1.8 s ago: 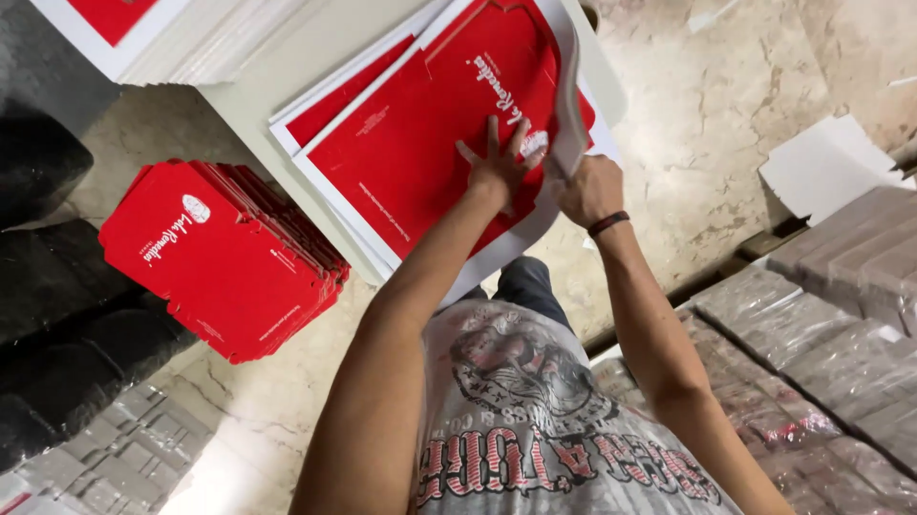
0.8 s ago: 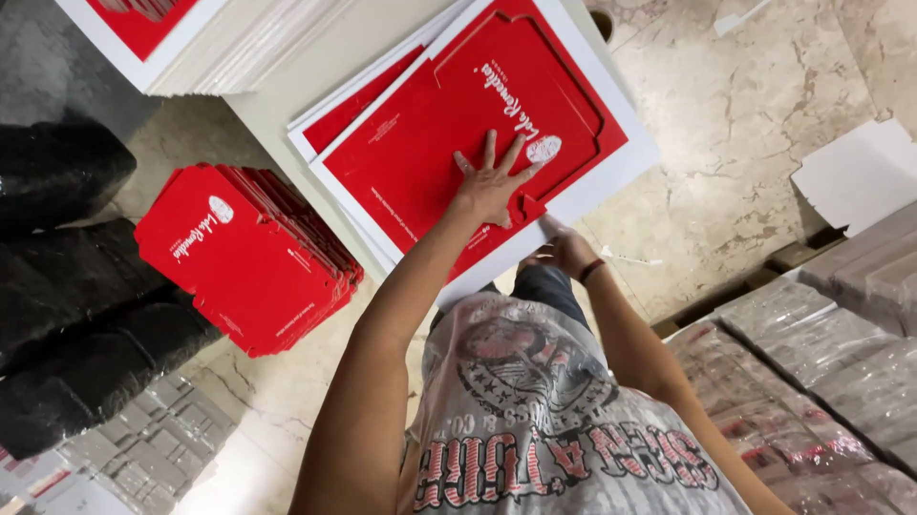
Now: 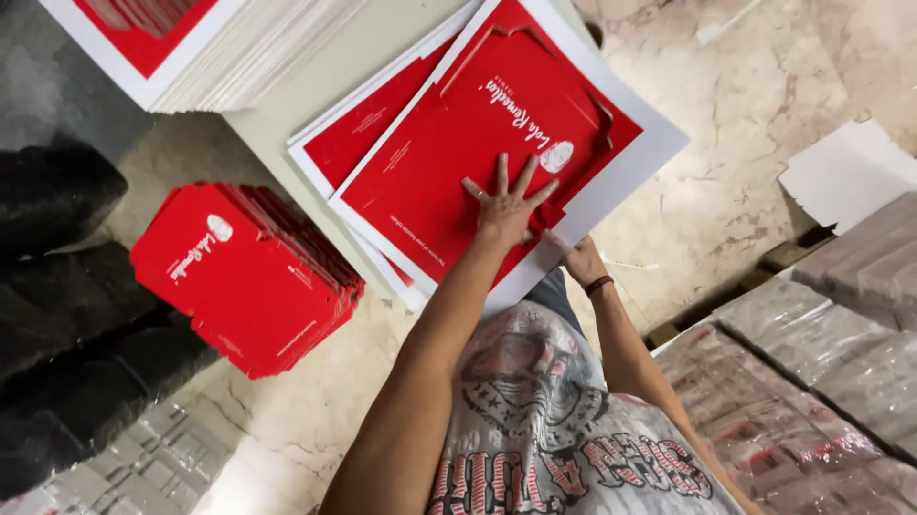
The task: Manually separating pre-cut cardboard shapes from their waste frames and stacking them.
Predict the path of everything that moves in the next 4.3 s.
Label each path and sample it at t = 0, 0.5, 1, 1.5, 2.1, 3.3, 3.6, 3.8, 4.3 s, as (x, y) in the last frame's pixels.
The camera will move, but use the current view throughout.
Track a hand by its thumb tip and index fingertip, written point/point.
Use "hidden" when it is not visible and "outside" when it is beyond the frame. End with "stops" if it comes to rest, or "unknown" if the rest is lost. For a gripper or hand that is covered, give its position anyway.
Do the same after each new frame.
white and red cardboard waste frames: (490, 154) (487, 152) (484, 147) (477, 148) (469, 148) (493, 152) (495, 144) (498, 141) (486, 164)
left hand: (522, 226)/(552, 177) (527, 212)/(534, 138) (512, 220)/(529, 158) (512, 214)/(524, 150) (504, 207)/(517, 150) (478, 278)/(480, 215) (482, 266)/(489, 207) (486, 267)/(491, 203) (485, 265)/(493, 199)
right hand: (540, 222)/(546, 219) (540, 216)/(545, 243) (533, 212)/(550, 236) (533, 215)/(542, 252) (524, 208)/(545, 221) (498, 265)/(509, 263) (509, 261)/(514, 272) (512, 260)/(514, 263) (497, 265)/(495, 268)

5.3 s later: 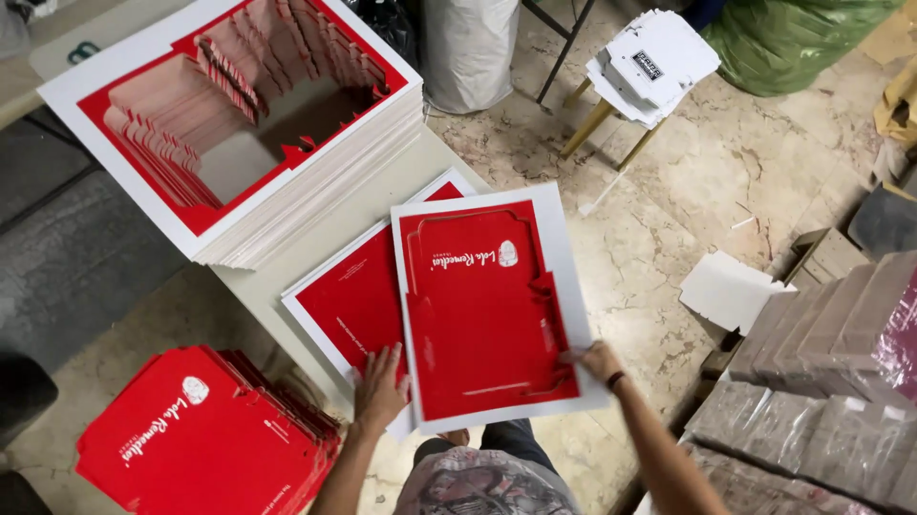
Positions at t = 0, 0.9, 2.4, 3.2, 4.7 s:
red die-cut box blanks: (480, 308) (475, 343) (426, 288) (417, 290) (429, 295)
white and red cardboard waste frames: (494, 308) (459, 331) (422, 281) (412, 275) (424, 291)
left hand: (407, 374)/(399, 343) (352, 380)/(348, 377) (405, 333)/(357, 329) (510, 280)/(479, 232) (396, 386)/(360, 399)
right hand: (557, 356)/(568, 357) (600, 251)/(595, 243) (504, 227)/(511, 236) (499, 252)/(526, 252) (527, 273)/(545, 277)

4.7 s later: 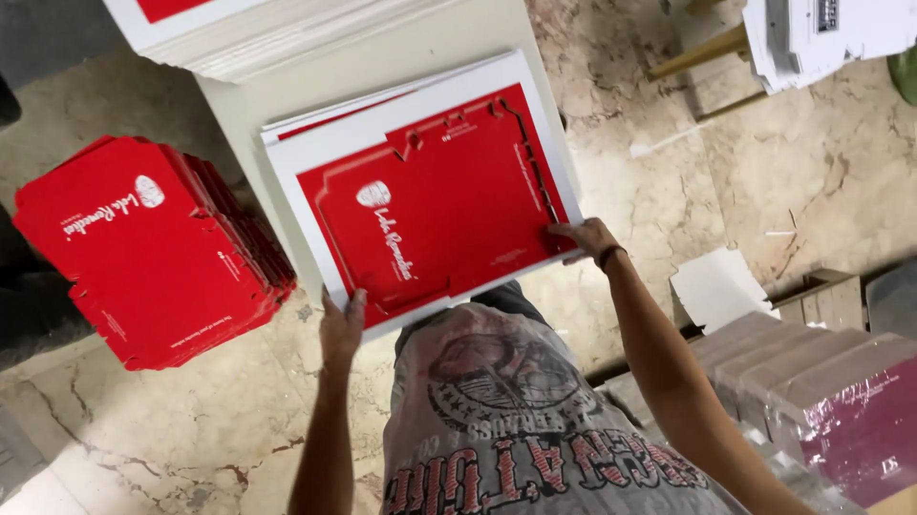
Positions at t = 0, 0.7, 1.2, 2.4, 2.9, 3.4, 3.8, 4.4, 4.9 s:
red die-cut box blanks: (434, 207) (431, 199) (431, 196) (421, 190) (432, 189) (437, 189) (433, 191) (435, 201) (443, 207)
white and red cardboard waste frames: (430, 200) (427, 190) (431, 186) (419, 180) (432, 179) (432, 183) (428, 185) (432, 192) (437, 200)
left hand: (365, 290)/(326, 284) (535, 245)/(535, 180) (538, 232)/(533, 188) (515, 233)/(512, 168) (502, 233)/(503, 184) (473, 267)/(467, 198) (484, 277)/(497, 240) (500, 296)/(517, 262) (467, 267)/(471, 224)
right hand: (546, 228)/(562, 235) (548, 232)/(556, 248) (576, 226)/(555, 241) (537, 221)/(535, 239) (551, 219)/(550, 241) (486, 247)/(484, 276) (517, 247)/(522, 262) (519, 251)/(522, 269) (523, 257)/(512, 286)

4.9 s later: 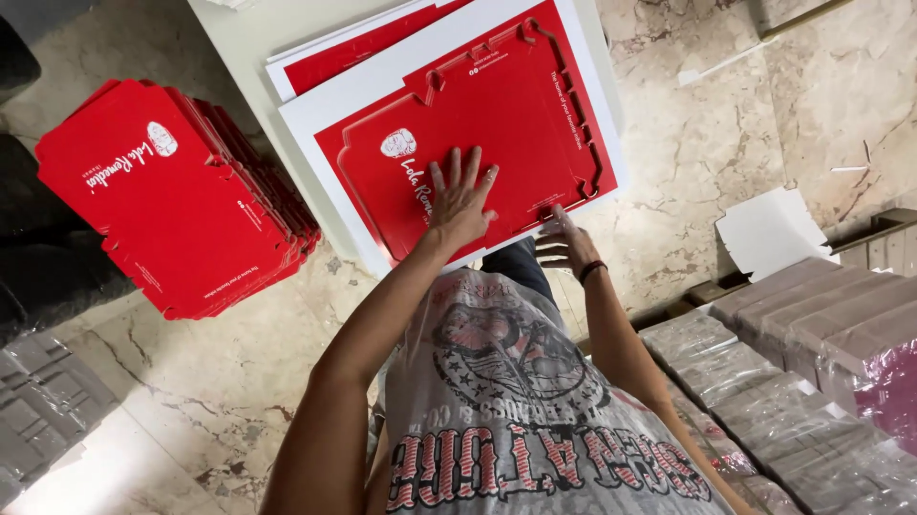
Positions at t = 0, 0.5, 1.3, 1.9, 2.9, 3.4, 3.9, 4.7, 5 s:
white and red cardboard waste frames: (458, 140) (461, 141) (459, 140) (469, 160) (451, 137) (461, 69) (491, 90) outside outside
left hand: (493, 214)/(496, 166) (490, 225)/(506, 154) (498, 222)/(506, 141) (503, 211)/(510, 142) (429, 244)/(434, 213) (346, 183)/(353, 138) (341, 252)/(340, 236) outside outside
right hand: (554, 201)/(542, 233) (517, 213)/(524, 236) (512, 209)/(506, 230) (512, 216)/(509, 237) (587, 207)/(584, 176) (644, 11)/outside (764, 38)/(721, 36) unknown

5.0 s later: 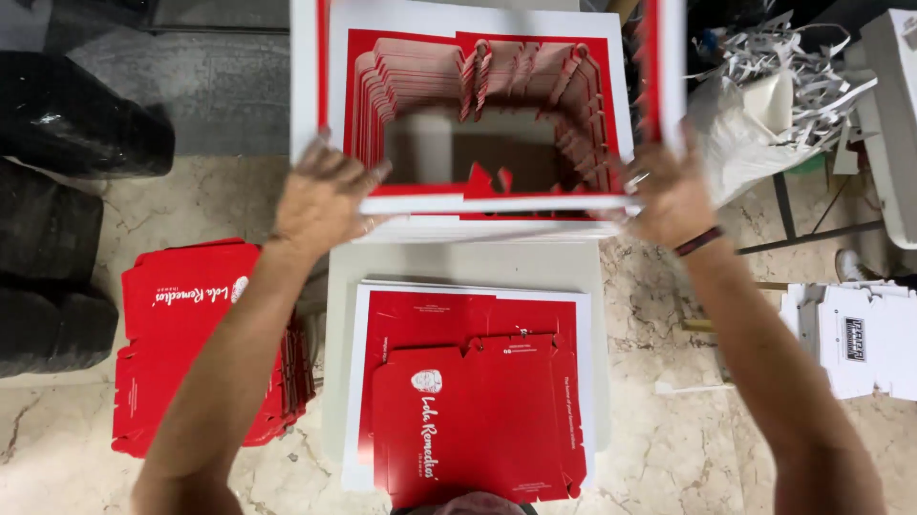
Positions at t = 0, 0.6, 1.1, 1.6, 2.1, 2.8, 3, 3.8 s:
red die-cut box blanks: (476, 422) (476, 422) (476, 422) (476, 422) (484, 462) (155, 437) outside (184, 332)
white and red cardboard waste frames: (487, 79) (484, 118) (484, 123) (462, 188) stops
left hand: (394, 218)/(387, 164) (385, 239)/(395, 195) (370, 152)/(311, 95) (391, 422)/(346, 388) (387, 457)/(373, 428) outside/(8, 375) outside (267, 342)/(282, 323)
right hand: (598, 213)/(609, 172) (577, 237)/(582, 207) (611, 166)/(651, 145) (571, 396)/(594, 368) (562, 417)/(572, 413) (304, 454)/(307, 441) (150, 488)/(186, 445) outside

